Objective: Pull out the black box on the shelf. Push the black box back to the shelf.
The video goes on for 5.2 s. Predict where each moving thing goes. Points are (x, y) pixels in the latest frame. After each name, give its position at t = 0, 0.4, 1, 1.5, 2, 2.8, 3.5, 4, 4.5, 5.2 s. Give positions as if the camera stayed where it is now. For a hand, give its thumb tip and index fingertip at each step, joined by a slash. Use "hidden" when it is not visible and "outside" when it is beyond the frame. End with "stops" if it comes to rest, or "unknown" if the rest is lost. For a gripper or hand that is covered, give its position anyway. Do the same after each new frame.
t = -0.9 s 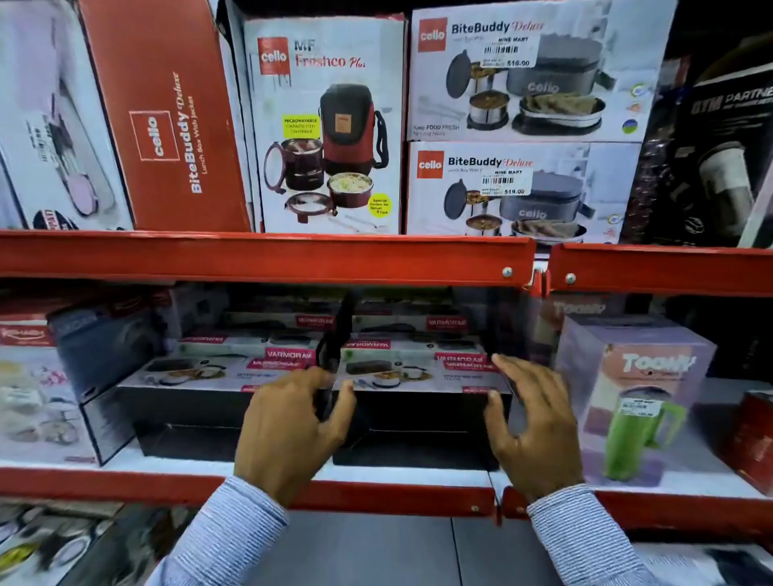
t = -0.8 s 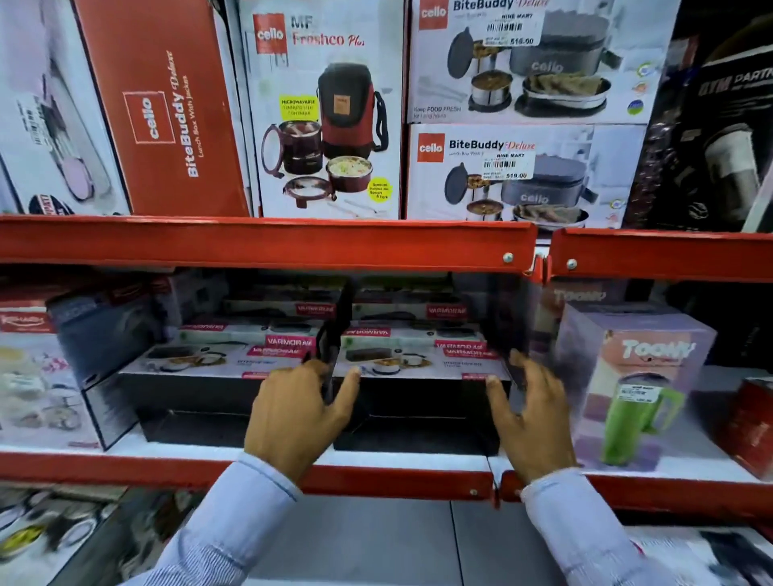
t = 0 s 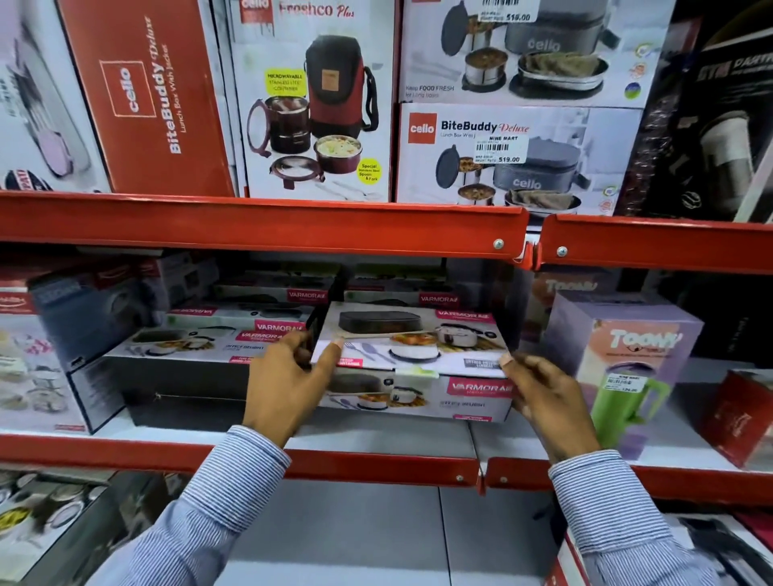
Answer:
Varmora lunch box carton with black sides: (412, 360) (409, 371) (409, 393) (425, 393) stops
Varmora lunch box carton with black sides: (197, 379) (197, 379) (197, 379) (197, 379) (197, 379) (182, 372) (217, 382) (214, 384) (206, 392) (189, 393)
left hand: (338, 338)/(321, 335) (339, 398)/(318, 375) (340, 430)/(314, 397) (265, 416)/(239, 339) (112, 422)/(77, 359) (80, 340)/(75, 371) (128, 423)/(118, 381) (132, 411)/(127, 389) (124, 416)/(123, 401) (103, 422)/(101, 394)
right hand: (499, 362)/(500, 360) (481, 424)/(494, 398) (480, 431)/(504, 405) (328, 399)/(358, 332) (203, 401)/(264, 347) (256, 344)/(270, 380) (267, 425)/(297, 398) (270, 426)/(297, 398) (268, 431)/(292, 406) (258, 433)/(289, 404)

